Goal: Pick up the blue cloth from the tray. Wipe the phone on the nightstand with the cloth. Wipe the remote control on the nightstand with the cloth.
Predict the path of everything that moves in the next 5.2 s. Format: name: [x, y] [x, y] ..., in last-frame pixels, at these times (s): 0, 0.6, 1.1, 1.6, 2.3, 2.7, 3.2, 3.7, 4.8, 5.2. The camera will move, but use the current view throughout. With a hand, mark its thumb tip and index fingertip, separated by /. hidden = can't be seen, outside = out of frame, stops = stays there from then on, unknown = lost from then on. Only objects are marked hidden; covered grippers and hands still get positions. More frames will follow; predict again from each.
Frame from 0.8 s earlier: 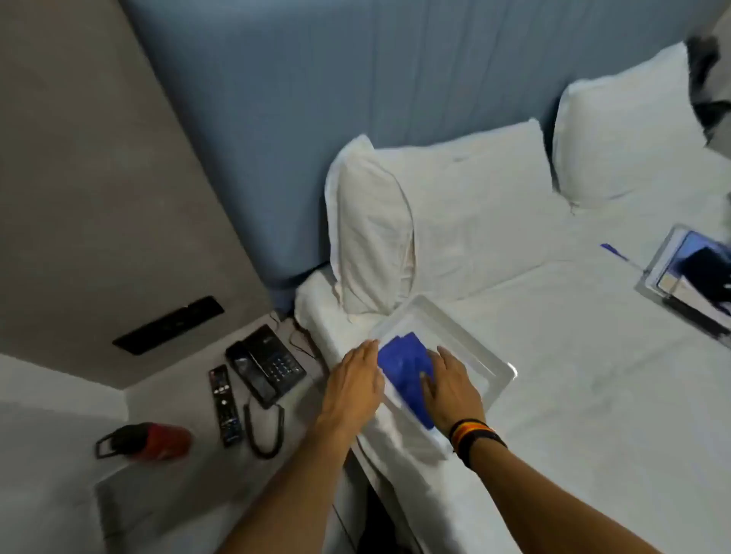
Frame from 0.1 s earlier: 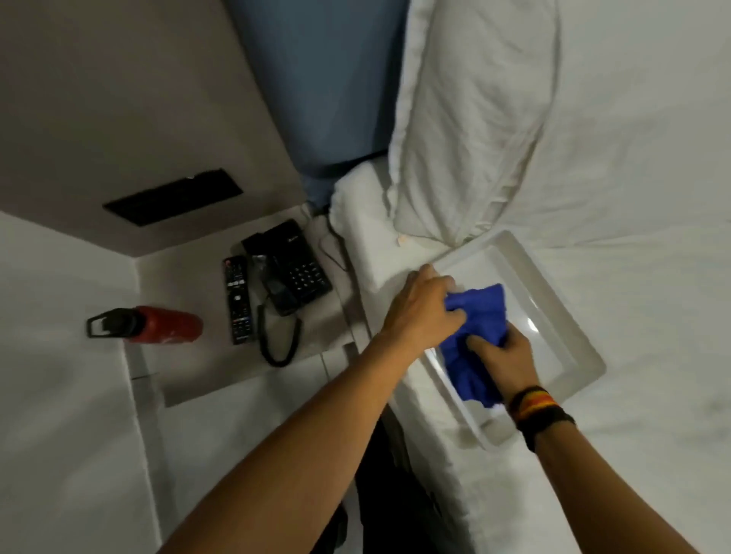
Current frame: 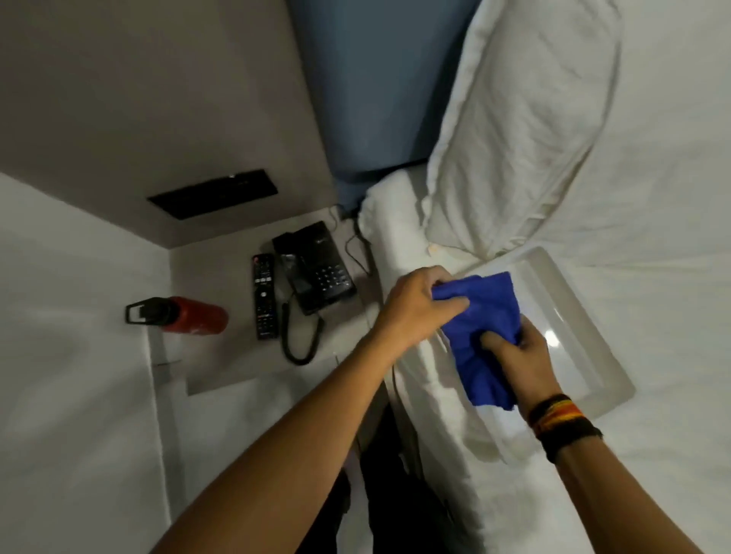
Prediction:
blue cloth: [482, 331] [287, 256] [281, 257] [304, 254] [307, 290] [279, 280] [236, 304] [251, 301] [291, 358] [280, 359]
black remote control: [265, 296] [265, 296] [265, 296] [265, 296] [264, 286] [254, 294] [240, 315] [242, 299] [251, 293] [245, 302]
left hand: [462, 302]/[454, 297] [271, 301]/[276, 300] [285, 288]/[289, 291] [303, 291]/[288, 265] [271, 309]/[251, 306] [262, 314]/[255, 313] [222, 323]/[260, 346] [216, 308]/[259, 315] [255, 308]/[262, 316] [214, 347]/[188, 349]
right hand: [483, 338]/[485, 324] [290, 260]/[299, 241] [288, 284]/[274, 257] [316, 266]/[308, 239] [312, 279]/[311, 260] [265, 268]/[278, 255] [253, 329]/[231, 314] [260, 339]/[235, 317] [296, 348]/[281, 338] [285, 344]/[270, 328]

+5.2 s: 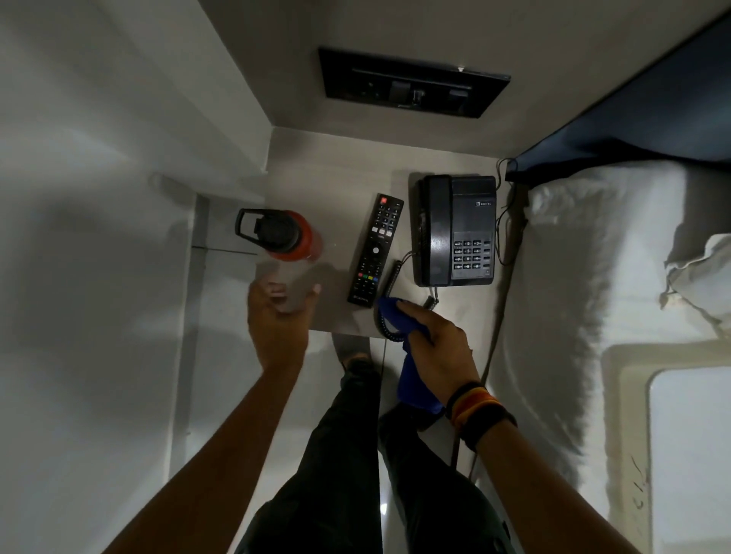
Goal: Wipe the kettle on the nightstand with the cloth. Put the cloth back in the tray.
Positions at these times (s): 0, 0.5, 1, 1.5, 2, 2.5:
blue cloth: [409, 352] [372, 270] [342, 289] [322, 281] [392, 337] [499, 399]
red bottle with black lid: [288, 235] [292, 228] [264, 229] [254, 224] [283, 233] [308, 252]
left hand: [317, 292]/[283, 280] [306, 189]/[290, 180] [249, 160]/[245, 184] [235, 161]/[226, 180] [311, 236]/[280, 208] [408, 287]/[414, 310]
right hand: [418, 333]/[402, 302] [387, 270]/[370, 230] [352, 330]/[334, 296] [340, 330]/[318, 300] [404, 334]/[387, 303] [526, 377]/[486, 353]

